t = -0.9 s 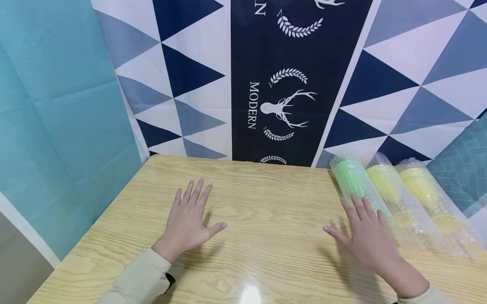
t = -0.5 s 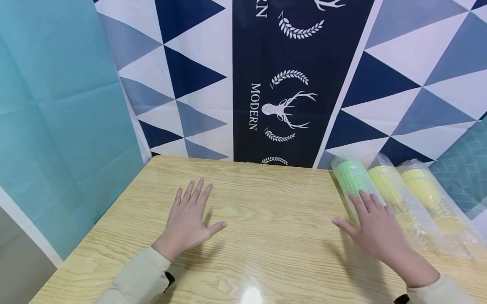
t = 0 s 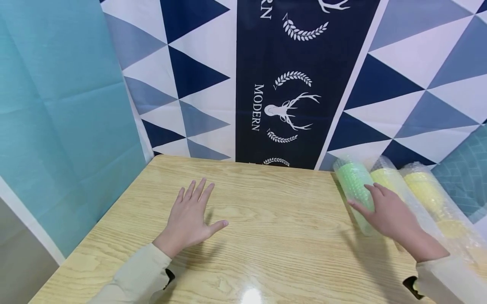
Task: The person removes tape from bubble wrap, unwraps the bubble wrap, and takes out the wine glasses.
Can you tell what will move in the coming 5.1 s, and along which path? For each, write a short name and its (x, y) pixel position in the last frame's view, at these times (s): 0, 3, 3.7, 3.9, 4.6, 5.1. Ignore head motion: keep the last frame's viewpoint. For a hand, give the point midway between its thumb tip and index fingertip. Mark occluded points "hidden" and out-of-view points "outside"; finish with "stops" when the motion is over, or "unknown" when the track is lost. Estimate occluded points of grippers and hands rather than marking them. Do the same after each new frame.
green plastic wine glass: (360, 193) (340, 197) (317, 203) (311, 205) (292, 208) (285, 210)
clear bubble wrap sheet: (361, 195) (341, 200) (318, 205) (313, 207) (293, 211) (286, 214)
left hand: (227, 202) (218, 196) (226, 202) (230, 204) (245, 209) (257, 210)
right hand: (365, 193) (358, 205) (333, 212) (328, 213) (311, 217) (301, 220)

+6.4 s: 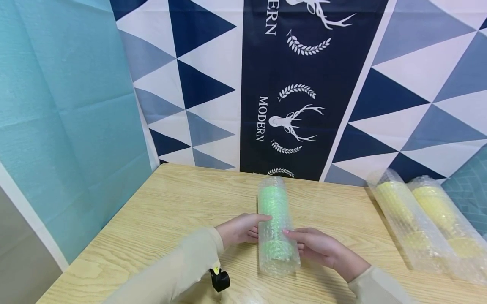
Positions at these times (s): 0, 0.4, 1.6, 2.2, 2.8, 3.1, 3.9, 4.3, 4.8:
right hand: (290, 233) (290, 233) (298, 218) (294, 202) (288, 194) (285, 193) (286, 195) stops

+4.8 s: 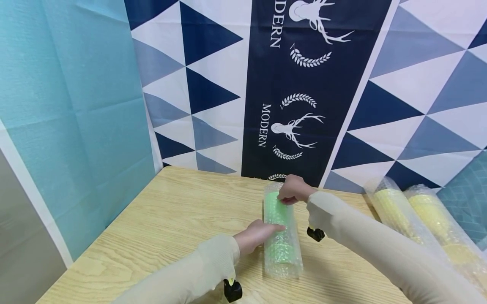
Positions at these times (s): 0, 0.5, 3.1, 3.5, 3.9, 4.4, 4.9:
clear bubble wrap sheet: (282, 231) (281, 231) (293, 235) (293, 235) (293, 235) (292, 235) (289, 234)
left hand: (283, 226) (280, 225) (272, 218) (271, 219) (271, 220) (270, 219) (266, 218)

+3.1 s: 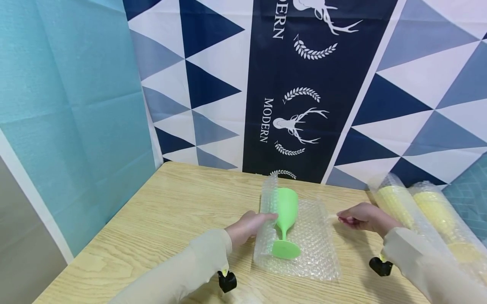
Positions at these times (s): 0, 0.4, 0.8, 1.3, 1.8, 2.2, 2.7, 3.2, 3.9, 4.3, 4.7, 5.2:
clear bubble wrap sheet: (295, 233) (295, 233) (295, 233) (294, 233) (291, 232) (288, 233) (287, 232) (282, 231) (279, 231) stops
left hand: (274, 216) (272, 217) (273, 218) (272, 217) (268, 216) (263, 210) (275, 222) (261, 243) (255, 248) stops

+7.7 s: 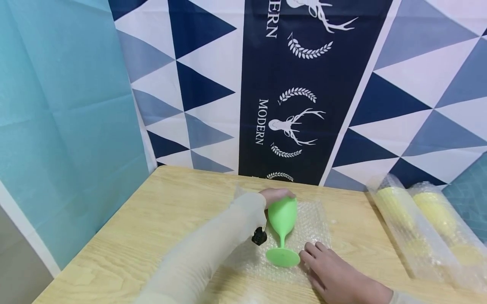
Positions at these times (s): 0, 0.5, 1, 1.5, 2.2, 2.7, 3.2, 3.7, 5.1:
green plastic wine glass: (282, 225) (284, 226) (282, 226) (278, 222) (275, 224) (275, 224) (262, 219) (242, 198) (197, 165)
left hand: (297, 198) (301, 199) (300, 199) (293, 193) (288, 194) (291, 196) (277, 194) (255, 177) (203, 146)

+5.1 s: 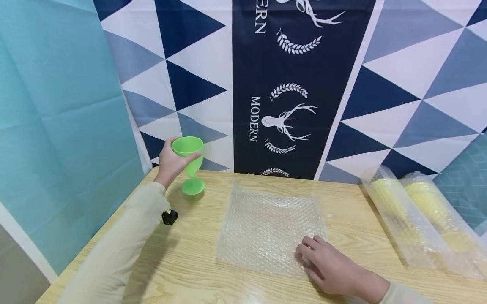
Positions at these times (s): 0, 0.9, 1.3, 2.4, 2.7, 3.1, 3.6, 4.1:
green plastic wine glass: (190, 164) (182, 171) stops
left hand: (197, 145) (187, 153) (185, 159) (214, 199) (228, 206) (246, 221) (245, 244) (242, 250)

